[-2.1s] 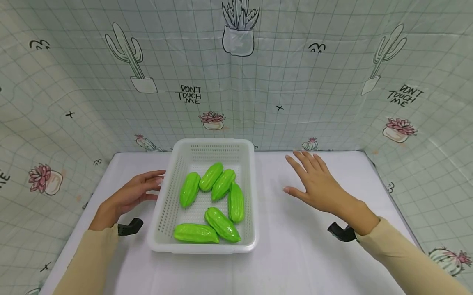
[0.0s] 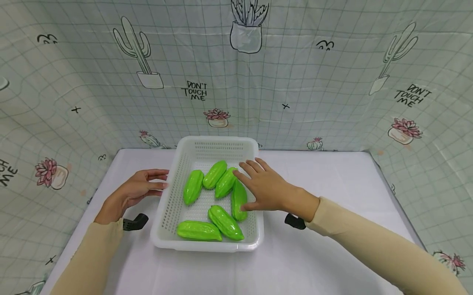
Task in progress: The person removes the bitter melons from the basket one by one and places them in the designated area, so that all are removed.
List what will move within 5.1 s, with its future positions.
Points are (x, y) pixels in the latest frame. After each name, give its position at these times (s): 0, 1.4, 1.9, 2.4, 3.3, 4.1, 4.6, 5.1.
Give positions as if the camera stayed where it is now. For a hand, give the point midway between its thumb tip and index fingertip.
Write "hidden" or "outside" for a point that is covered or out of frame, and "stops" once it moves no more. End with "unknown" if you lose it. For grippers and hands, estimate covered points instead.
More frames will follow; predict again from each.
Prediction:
green bitter melon: (239, 201) (237, 201) (237, 201) (236, 198) (238, 179) (273, 175) (299, 176) (315, 178)
right hand: (239, 189) (236, 205) (238, 205) (238, 202) (240, 188) (276, 183) (301, 184) (315, 184)

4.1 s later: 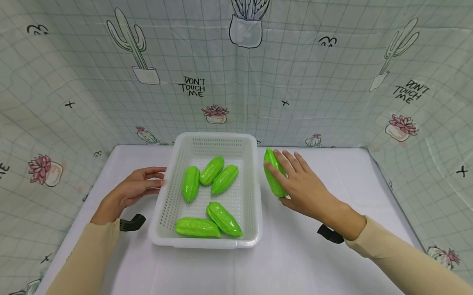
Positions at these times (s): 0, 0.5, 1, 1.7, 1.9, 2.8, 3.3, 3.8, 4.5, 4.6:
green bitter melon: (274, 174) (300, 173) (314, 175) (321, 176) (321, 176) (319, 177) (333, 179) stops
right hand: (275, 181) (300, 182) (314, 181) (320, 182) (321, 181) (319, 180) (303, 172) (277, 176) (243, 194) (240, 197)

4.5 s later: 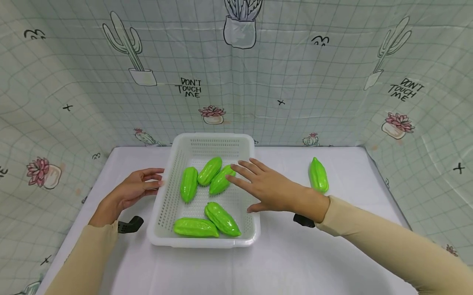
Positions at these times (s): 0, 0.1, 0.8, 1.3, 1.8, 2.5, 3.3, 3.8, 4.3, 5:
green bitter melon: (222, 219) (222, 219) (222, 219) (221, 220) (221, 219) (223, 203) (273, 169) (318, 168) (342, 168) (343, 174)
right hand: (240, 194) (238, 196) (223, 220) (222, 223) (221, 223) (225, 206) (271, 172) (315, 168) (338, 169) (339, 174)

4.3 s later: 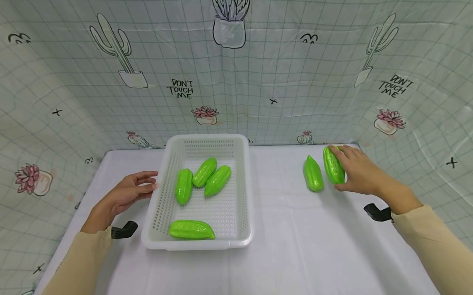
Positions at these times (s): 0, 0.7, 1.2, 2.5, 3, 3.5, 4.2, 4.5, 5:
green bitter melon: (334, 166) (336, 171) (332, 172) (325, 172) (330, 173) stops
right hand: (331, 166) (333, 171) (331, 171) (325, 173) (318, 162) (298, 160) (283, 164) (278, 165) (269, 168)

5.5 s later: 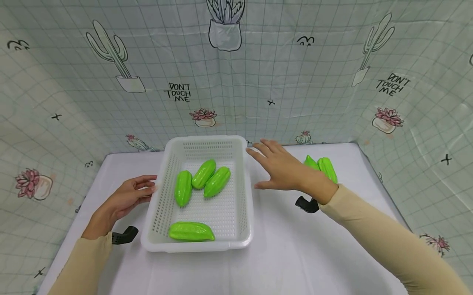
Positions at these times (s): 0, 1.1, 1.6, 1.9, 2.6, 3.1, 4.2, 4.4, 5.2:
green bitter melon: (217, 182) (217, 182) (217, 182) (212, 186) (211, 189) (212, 194) (256, 163) (268, 164) (291, 168)
right hand: (252, 168) (219, 171) (215, 173) (216, 177) (212, 189) (212, 195) (255, 165) (267, 165) (290, 172)

